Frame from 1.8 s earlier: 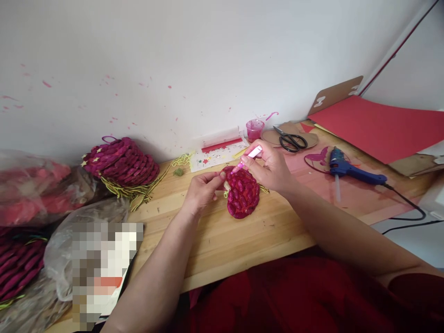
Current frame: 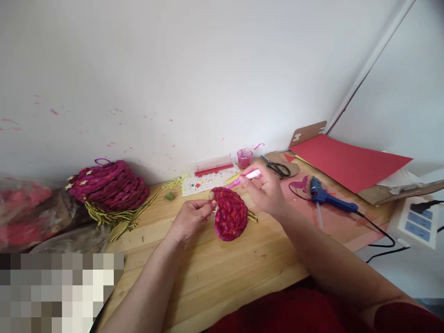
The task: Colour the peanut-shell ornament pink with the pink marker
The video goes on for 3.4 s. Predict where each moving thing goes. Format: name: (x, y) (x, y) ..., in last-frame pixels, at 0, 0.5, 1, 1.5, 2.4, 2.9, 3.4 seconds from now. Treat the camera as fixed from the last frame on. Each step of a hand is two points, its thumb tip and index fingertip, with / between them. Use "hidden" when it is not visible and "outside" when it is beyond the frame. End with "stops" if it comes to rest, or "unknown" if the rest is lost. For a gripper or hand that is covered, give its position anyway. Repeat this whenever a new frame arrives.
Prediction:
magenta woven ornament: (230, 214) (222, 206) (220, 206) (221, 205) (223, 209) stops
pink and white marker: (244, 157) (247, 140) (245, 147) (256, 142) (235, 182) (237, 184) (236, 188)
left hand: (222, 203)/(215, 214) (217, 196)/(217, 204) (216, 197)/(216, 204) (217, 198)/(218, 205) (219, 200)/(219, 210) stops

